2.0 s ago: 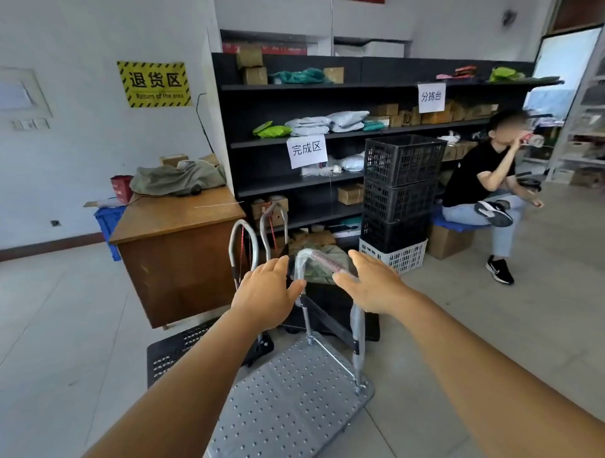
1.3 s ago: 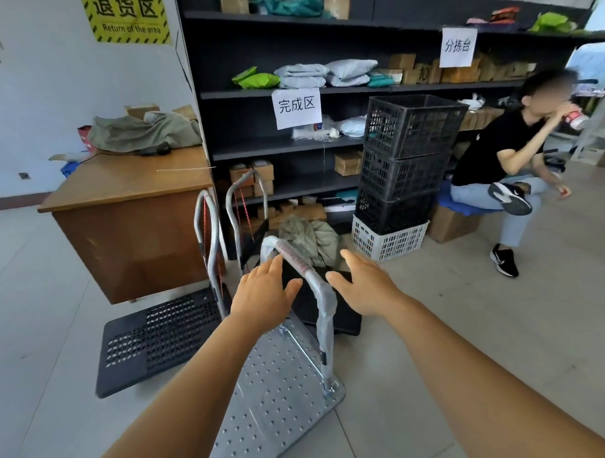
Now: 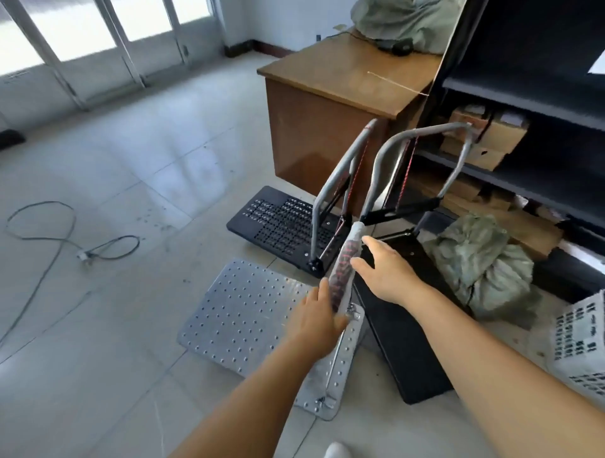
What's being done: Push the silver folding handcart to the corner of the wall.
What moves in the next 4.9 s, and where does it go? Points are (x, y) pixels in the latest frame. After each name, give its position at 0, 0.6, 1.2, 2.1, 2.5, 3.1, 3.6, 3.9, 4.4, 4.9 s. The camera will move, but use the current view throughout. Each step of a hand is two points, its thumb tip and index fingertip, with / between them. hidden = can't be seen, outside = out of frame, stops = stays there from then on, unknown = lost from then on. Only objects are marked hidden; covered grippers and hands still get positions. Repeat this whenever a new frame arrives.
silver folding handcart: (279, 316) (271, 327) (244, 354) (220, 337) (209, 317) (187, 274) (173, 244) (169, 222) (165, 192) (155, 167)
left hand: (348, 314)/(325, 274) (288, 349)/(293, 298) (141, 412)/(163, 358) (107, 331)/(105, 316) (108, 288)/(104, 279) (81, 214)/(81, 209) (71, 167)/(74, 165) (77, 139)/(78, 139) (84, 105)/(85, 108) (79, 79)/(80, 82)
right hand: (352, 256)/(363, 234) (328, 300)/(337, 268) (227, 369)/(239, 330) (165, 317)/(182, 301) (158, 267)/(169, 255) (127, 204)/(140, 197) (112, 160)/(124, 158) (112, 133)/(123, 132) (115, 100)/(124, 101) (105, 76)/(115, 78)

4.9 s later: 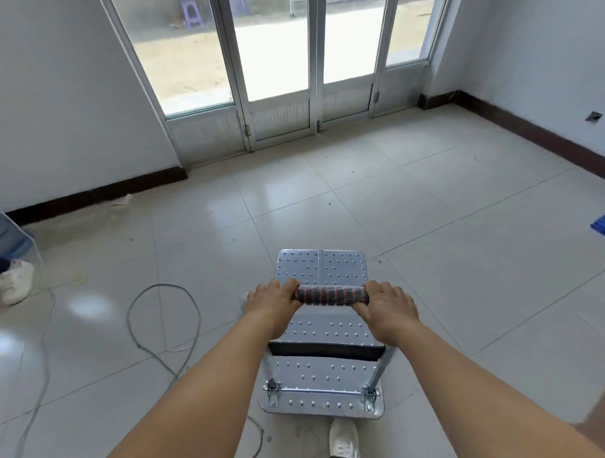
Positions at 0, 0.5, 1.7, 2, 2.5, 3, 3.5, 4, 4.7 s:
silver folding handcart: (321, 330) (311, 260) (322, 154) (332, 139) (349, 117) (373, 104) (393, 93) (417, 85) (449, 74)
left hand: (299, 296)/(295, 287) (287, 204)/(285, 201) (312, 98)/(314, 98) (324, 85)/(326, 85) (347, 64)/(348, 65) (372, 52)/(374, 52) (396, 43)/(399, 44) (422, 36)/(425, 36) (456, 31)/(464, 27)
right hand: (353, 300)/(365, 293) (326, 210)/(336, 211) (331, 103)/(340, 108) (340, 88)/(348, 93) (359, 69)/(367, 74) (383, 56)/(390, 61) (407, 47)/(413, 52) (433, 39)/(438, 43) (466, 32)/(480, 28)

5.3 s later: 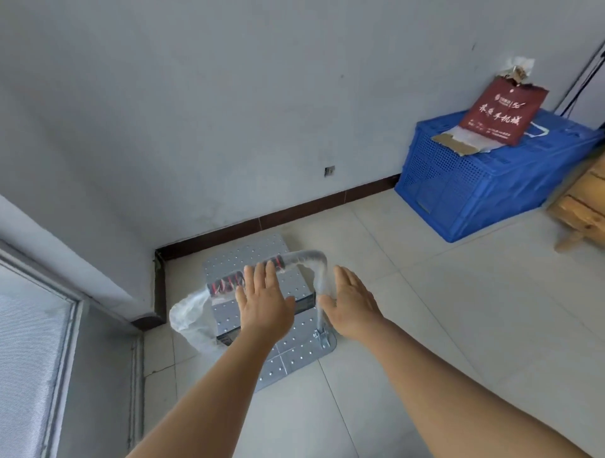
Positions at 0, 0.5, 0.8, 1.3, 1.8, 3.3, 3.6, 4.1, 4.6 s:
left hand: (290, 291)/(266, 257) (522, 322)/(492, 279) outside outside outside unknown
right hand: (321, 290)/(335, 265) (548, 327)/(559, 304) outside outside unknown

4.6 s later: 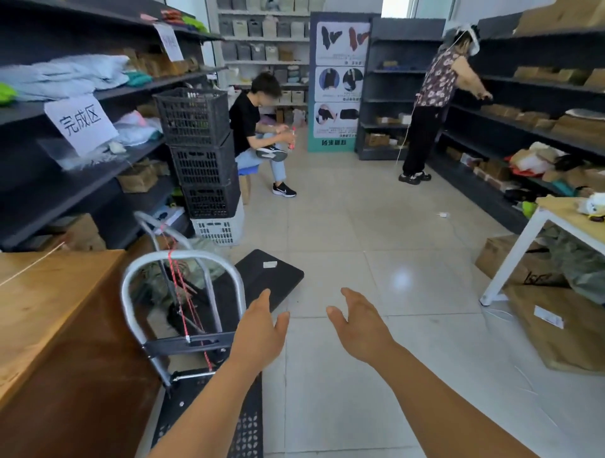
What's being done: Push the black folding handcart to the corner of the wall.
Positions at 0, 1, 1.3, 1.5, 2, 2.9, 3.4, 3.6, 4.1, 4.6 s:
black perforated folding handcart: (194, 392) (194, 392) (196, 392) (196, 400) (219, 401) (270, 417) (308, 421) (311, 437) outside outside
left hand: (285, 310)/(265, 286) (257, 235)/(234, 235) (234, 240)/(216, 248) (228, 246)/(200, 253) (227, 252)/(203, 253) (336, 298)/(330, 307) (379, 299)/(379, 317) (381, 309)/(377, 324) (370, 349)/(367, 366) (360, 446)/outside
right hand: (331, 303)/(344, 285) (279, 221)/(276, 217) (256, 216)/(252, 213) (247, 218)/(243, 216) (240, 229)/(231, 231) (299, 273)/(280, 277) (353, 293)/(348, 284) (350, 303)/(345, 297) (328, 347)/(316, 353) (326, 418)/(298, 426)

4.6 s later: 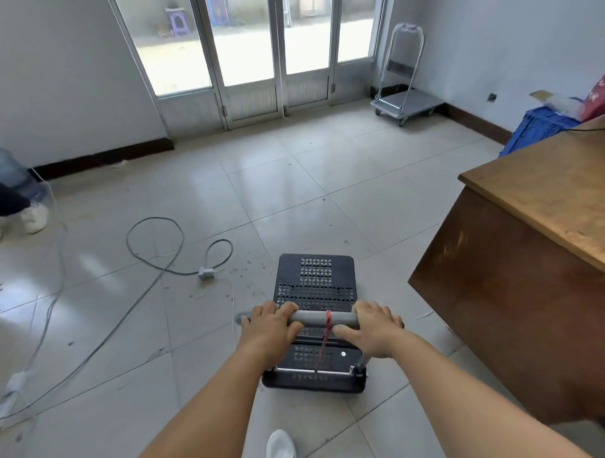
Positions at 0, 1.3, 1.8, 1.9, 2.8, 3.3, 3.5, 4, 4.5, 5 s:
black perforated folding handcart: (316, 316) (321, 204) (325, 177) (327, 173) (347, 141) (362, 132) (369, 129) (387, 122) (403, 117) (413, 116)
left hand: (298, 318)/(296, 308) (303, 155)/(303, 156) (307, 123)/(308, 124) (310, 118)/(311, 120) (331, 81)/(332, 83) (349, 69)/(350, 70) (358, 63)/(359, 65) (380, 55)/(382, 57) (398, 49)/(399, 51) (411, 47)/(414, 47)
right hand: (334, 327)/(352, 319) (322, 158)/(332, 162) (322, 125)/(330, 128) (324, 120)/(332, 124) (343, 81)/(349, 87) (357, 68)/(363, 74) (366, 65)/(371, 71) (389, 57)/(393, 62) (408, 50)/(413, 53) (418, 47)/(430, 46)

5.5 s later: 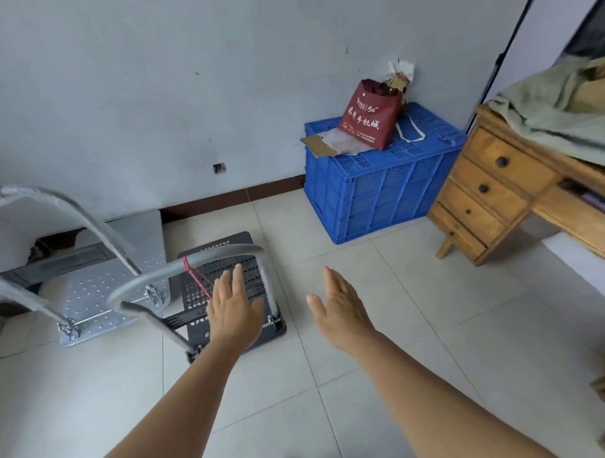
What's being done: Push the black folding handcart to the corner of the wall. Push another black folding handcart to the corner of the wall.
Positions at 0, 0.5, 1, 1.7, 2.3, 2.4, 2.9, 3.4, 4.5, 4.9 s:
left hand: (258, 295)/(234, 262) (583, 425)/(541, 368) outside outside unknown
right hand: (311, 292)/(327, 264) outside outside unknown

